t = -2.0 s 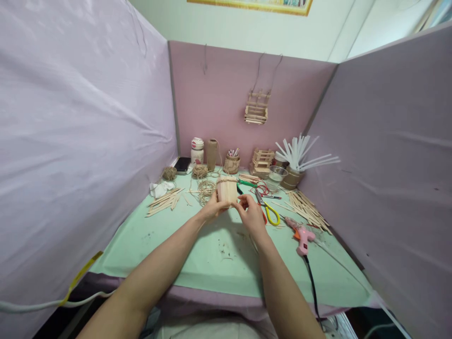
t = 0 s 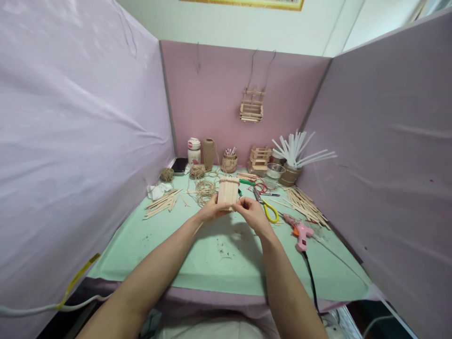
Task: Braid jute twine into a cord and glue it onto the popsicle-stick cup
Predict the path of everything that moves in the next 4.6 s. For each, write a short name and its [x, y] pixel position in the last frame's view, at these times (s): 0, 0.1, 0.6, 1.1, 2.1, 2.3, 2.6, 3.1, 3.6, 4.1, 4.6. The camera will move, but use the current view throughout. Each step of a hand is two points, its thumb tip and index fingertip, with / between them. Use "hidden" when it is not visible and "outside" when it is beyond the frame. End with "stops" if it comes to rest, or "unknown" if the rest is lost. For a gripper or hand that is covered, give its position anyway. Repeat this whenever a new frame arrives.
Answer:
popsicle-stick cup: [228, 192] [228, 192] [227, 192] [229, 192] [221, 187] [219, 186] [220, 186] [211, 179] [212, 181] [218, 186] [222, 191]
braided jute cord: [237, 206] [237, 206] [238, 206] [238, 207] [238, 214] [237, 226] [243, 231] [235, 234] [232, 237] [240, 236] [234, 247]
pink hot glue gun: [301, 232] [301, 232] [301, 232] [301, 232] [301, 232] [301, 232] [301, 232] [301, 231] [309, 226] [293, 218] [268, 224]
left hand: [232, 203]/[231, 193] [230, 202]/[231, 193] [227, 199]/[231, 195] [227, 201]/[231, 196] [221, 203]/[227, 189] [224, 208]/[228, 189] [230, 208]/[229, 186] [221, 197]/[217, 180] [220, 196]/[221, 182] [223, 200]/[226, 189] [224, 212]/[232, 195]
right hand: [233, 204]/[239, 208] [233, 203]/[239, 208] [236, 204]/[238, 209] [236, 204]/[239, 210] [237, 217]/[239, 220] [236, 227]/[238, 230] [240, 230]/[240, 232] [297, 224]/[301, 238] [302, 235]/[305, 240] [288, 223]/[281, 225] [262, 235]/[257, 231]

